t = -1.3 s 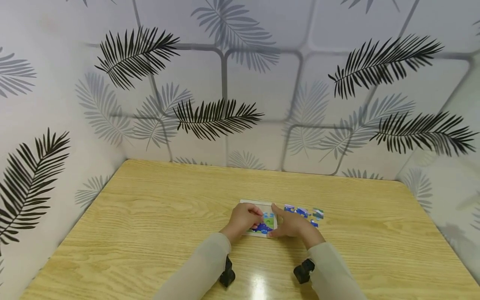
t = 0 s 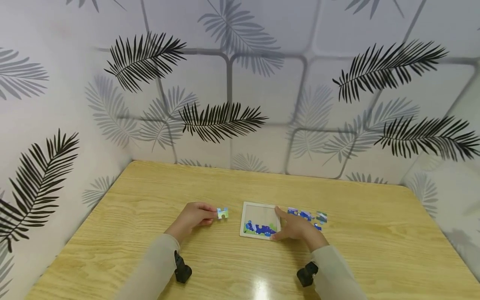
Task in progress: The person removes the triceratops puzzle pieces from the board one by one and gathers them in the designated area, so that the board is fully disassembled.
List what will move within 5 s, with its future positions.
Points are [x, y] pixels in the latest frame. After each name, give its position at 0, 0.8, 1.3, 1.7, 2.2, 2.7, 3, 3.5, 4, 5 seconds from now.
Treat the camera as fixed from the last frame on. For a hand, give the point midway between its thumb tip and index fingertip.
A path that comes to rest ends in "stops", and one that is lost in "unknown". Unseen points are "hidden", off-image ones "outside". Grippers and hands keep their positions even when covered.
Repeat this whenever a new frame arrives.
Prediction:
light blue and green puzzle piece: [223, 213] [210, 213] stops
left hand: [220, 208] [209, 207] [208, 208] [217, 209] [246, 223] [251, 222] [251, 223] [251, 223] [251, 222] [245, 212]

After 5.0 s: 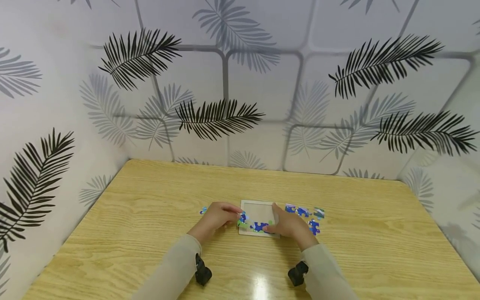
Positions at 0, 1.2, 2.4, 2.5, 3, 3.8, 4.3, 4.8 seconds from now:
blue puzzle piece with green corner: [242, 221] [224, 209] stops
left hand: [242, 209] [225, 198] [251, 214] [254, 216] [255, 221] [255, 222] [255, 222] [253, 218]

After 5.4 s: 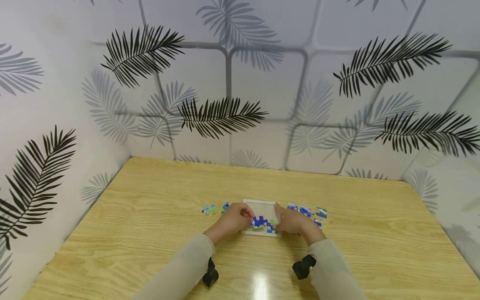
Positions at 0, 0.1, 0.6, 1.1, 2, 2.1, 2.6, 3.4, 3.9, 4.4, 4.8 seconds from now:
dark blue puzzle piece: [259, 223] [255, 220] [218, 224] [210, 224] stops
blue puzzle piece with green tab: [271, 227] [271, 227] [271, 227] [271, 227] [271, 227] [271, 227] [271, 227] [273, 225] [272, 226] [272, 226] [256, 223]
left hand: [252, 214] [249, 213] [214, 215] [207, 215] [232, 214] [239, 215] [265, 224] [269, 223] [268, 221] [266, 220] [253, 215]

